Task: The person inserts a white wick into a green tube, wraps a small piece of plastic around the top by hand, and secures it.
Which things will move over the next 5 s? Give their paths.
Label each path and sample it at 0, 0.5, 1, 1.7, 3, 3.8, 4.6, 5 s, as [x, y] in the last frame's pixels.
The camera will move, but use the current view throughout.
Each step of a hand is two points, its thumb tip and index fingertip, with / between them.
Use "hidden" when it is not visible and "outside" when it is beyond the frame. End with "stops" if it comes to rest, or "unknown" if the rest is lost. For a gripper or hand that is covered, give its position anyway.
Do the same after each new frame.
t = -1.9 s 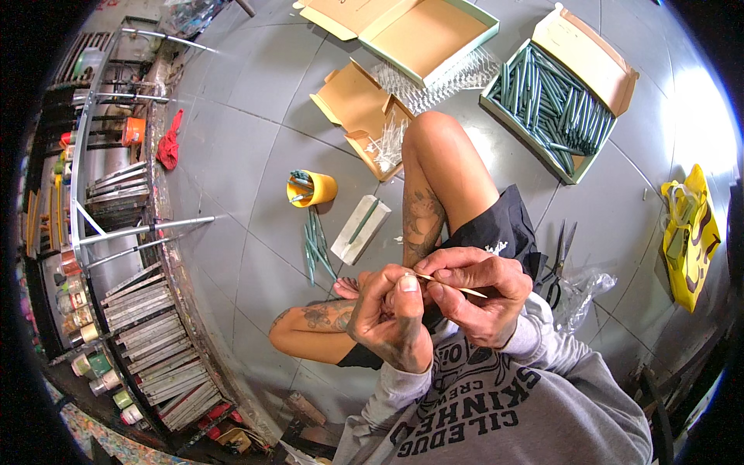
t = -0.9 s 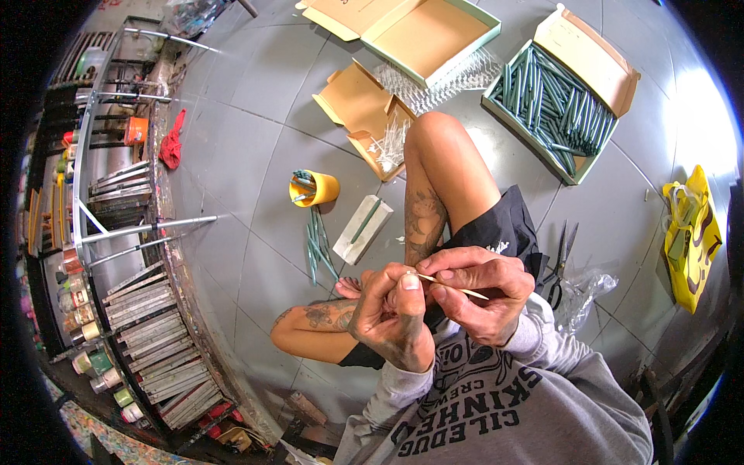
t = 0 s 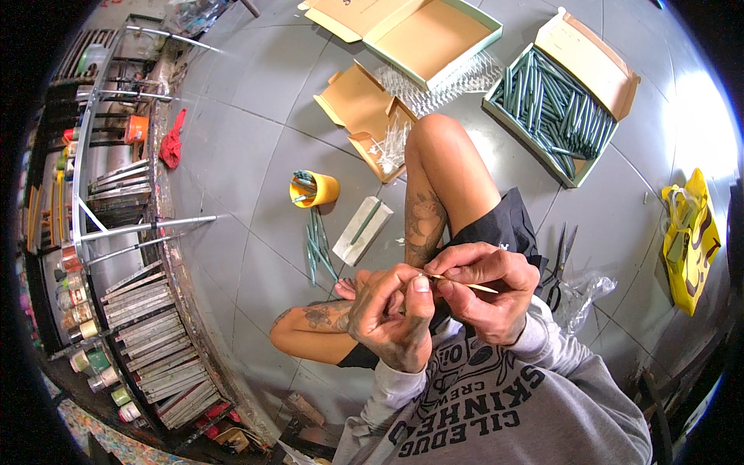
thin wooden toothpick: [463, 284] [468, 277] [512, 218] hidden hidden hidden hidden hidden
white wick with clear plastic wrap: [423, 274] [428, 270] [440, 272] [448, 265] [447, 271] [457, 276] [454, 288] [448, 325]
left hand: [422, 279]/[415, 274] [425, 276]/[421, 270] [434, 274]/[429, 268] [443, 271]/[439, 266] [442, 278]/[439, 273] [470, 286]/[445, 278] [454, 303]/[451, 293] [441, 332]/[443, 322]
right hand: [444, 287]/[453, 277] [452, 281]/[466, 276] [518, 217]/[520, 201] [470, 275]/[465, 257] [470, 278]/[462, 264] [477, 283]/[476, 269] [468, 294]/[478, 287] [473, 306]/[488, 299]

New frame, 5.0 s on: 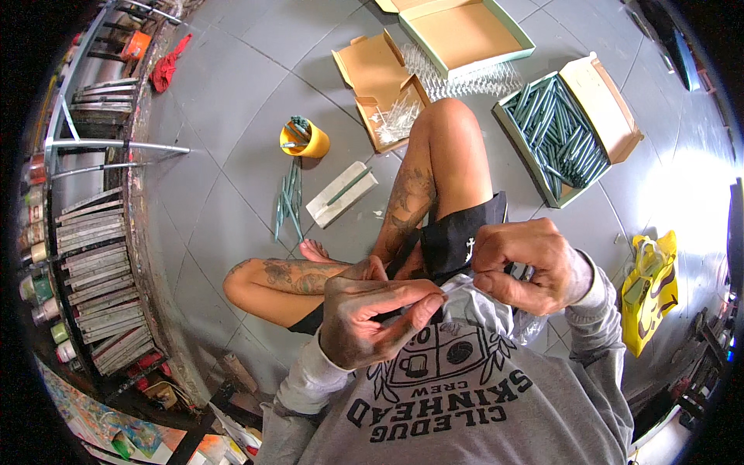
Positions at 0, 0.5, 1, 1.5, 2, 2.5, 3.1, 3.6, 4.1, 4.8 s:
thin wooden toothpick: hidden hidden hidden hidden hidden [493, 232] [449, 269] stops
white wick with clear plastic wrap: [444, 296] [437, 277] [432, 263] [405, 248] hidden hidden [397, 265] stops
left hand: [435, 303]/[439, 293] [411, 318]/[407, 298] [428, 271]/[428, 260] [403, 256]/[403, 239] [409, 264]/[408, 240] [401, 257]/[407, 249] [397, 257]/[396, 253] stops
right hand: [477, 280]/[491, 277] [465, 308]/[466, 303] [516, 215]/[518, 217] [484, 216]/[482, 211] [480, 220]/[473, 221] [493, 237]/[497, 224] [427, 280]/[443, 262] [426, 279]/[438, 262] [424, 278]/[436, 261] [435, 276]/[447, 257]

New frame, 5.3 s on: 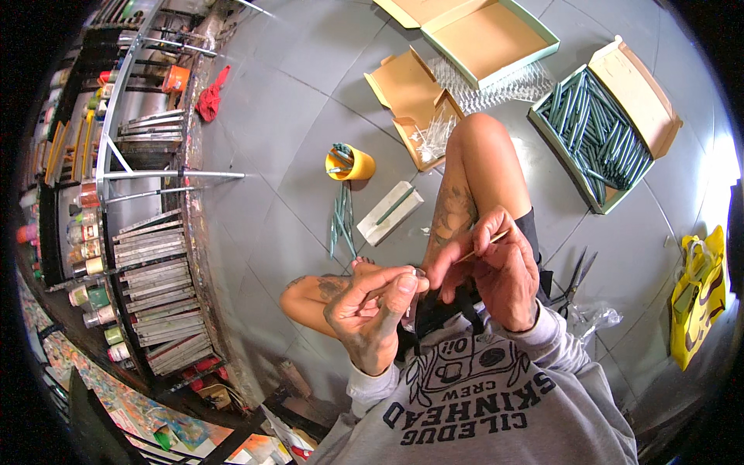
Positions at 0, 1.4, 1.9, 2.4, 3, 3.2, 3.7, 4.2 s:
thin wooden toothpick: [482, 246] [474, 279] [471, 270] [460, 277] [459, 264] [457, 265] [460, 270] [457, 277]
white wick with clear plastic wrap: [414, 272] [426, 278] [418, 276] [430, 287] [408, 288] [408, 287] [410, 287] [412, 294]
left hand: [410, 282]/[408, 268] [423, 288]/[410, 272] [413, 286]/[402, 273] [413, 307]/[417, 287] [402, 298]/[389, 282] [402, 297]/[384, 280] [405, 298]/[394, 280] [397, 301]/[391, 292]
right hand: [500, 232]/[475, 240] [443, 285]/[438, 277] [436, 284]/[433, 273] [436, 289]/[436, 291] [437, 294]/[426, 284] [430, 292]/[423, 282] [425, 292]/[426, 283] [421, 298]/[424, 287]

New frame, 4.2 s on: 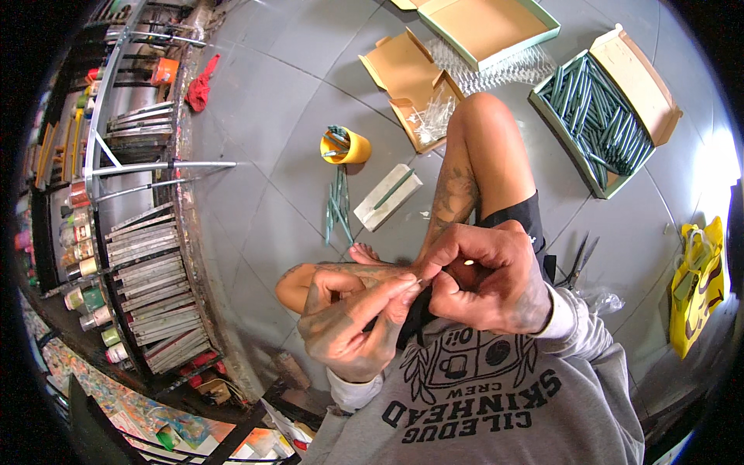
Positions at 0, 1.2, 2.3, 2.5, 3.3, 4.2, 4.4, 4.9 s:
thin wooden toothpick: [470, 263] [476, 227] [395, 274] [383, 283] stops
white wick with clear plastic wrap: [422, 281] [383, 269] [341, 275] stops
left hand: [406, 290]/[400, 280] [374, 279]/[365, 266] [333, 286]/[331, 284] [332, 287]/[325, 289] [328, 289]/[318, 291] unknown
right hand: [432, 286]/[434, 273] [483, 241]/[453, 259] [391, 288]/[393, 269] [385, 295]/[382, 278] stops

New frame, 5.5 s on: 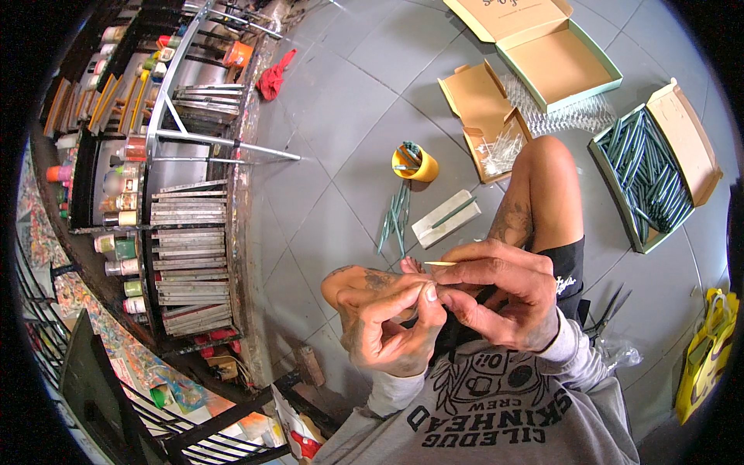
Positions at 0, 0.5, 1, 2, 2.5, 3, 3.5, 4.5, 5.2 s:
thin wooden toothpick: [453, 264] [454, 269] [457, 271] [458, 273] [460, 268] [461, 267] [463, 262] [480, 263] [473, 258]
white wick with clear plastic wrap: [435, 284] [440, 290] [443, 292] [446, 293] [451, 290] [461, 286] [462, 279] stops
left hand: [429, 287]/[414, 293] [439, 295]/[421, 296] [432, 297]/[421, 297] [440, 296]/[426, 298] [438, 297]/[428, 291] [442, 281]/[424, 272] [460, 295]/[449, 279] [455, 286]/[448, 276] [454, 286]/[447, 275]
right hand: [454, 298]/[447, 273] [455, 304]/[449, 277] [455, 304]/[453, 280] [459, 301]/[458, 282] [465, 296]/[465, 281] [468, 292]/[467, 282] [471, 283]/[470, 276] stops

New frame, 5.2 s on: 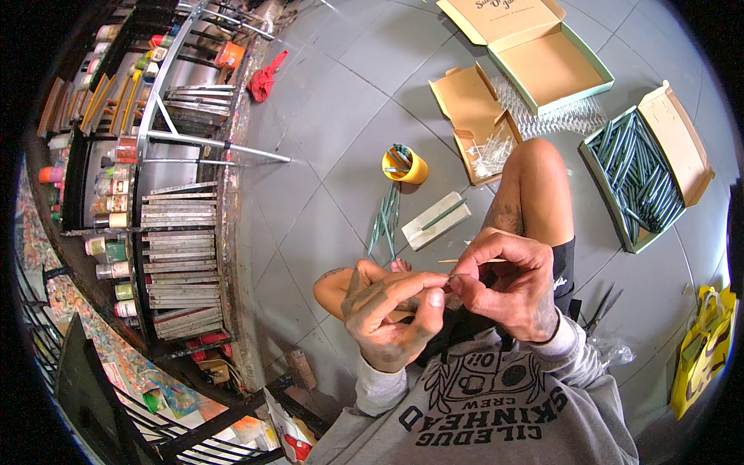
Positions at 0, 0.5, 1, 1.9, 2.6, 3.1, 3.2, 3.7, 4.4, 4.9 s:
white wick with clear plastic wrap: [449, 280] [450, 283] [448, 288] [442, 279] [439, 280] [436, 279] [435, 278] [425, 273] [403, 274] [397, 274]
left hand: [446, 288]/[438, 277] [447, 290]/[440, 278] [443, 287]/[438, 278] [435, 279]/[430, 273] [433, 281]/[425, 273] [429, 280]/[426, 270] [425, 279]/[427, 271] [407, 272]/[423, 268] [378, 269]/[394, 284] [374, 269]/[388, 281]
right hand: [461, 286]/[459, 275] [461, 285]/[461, 276] [460, 285]/[461, 275] [451, 291]/[457, 273] [449, 289]/[455, 278] [449, 281]/[449, 277] stops

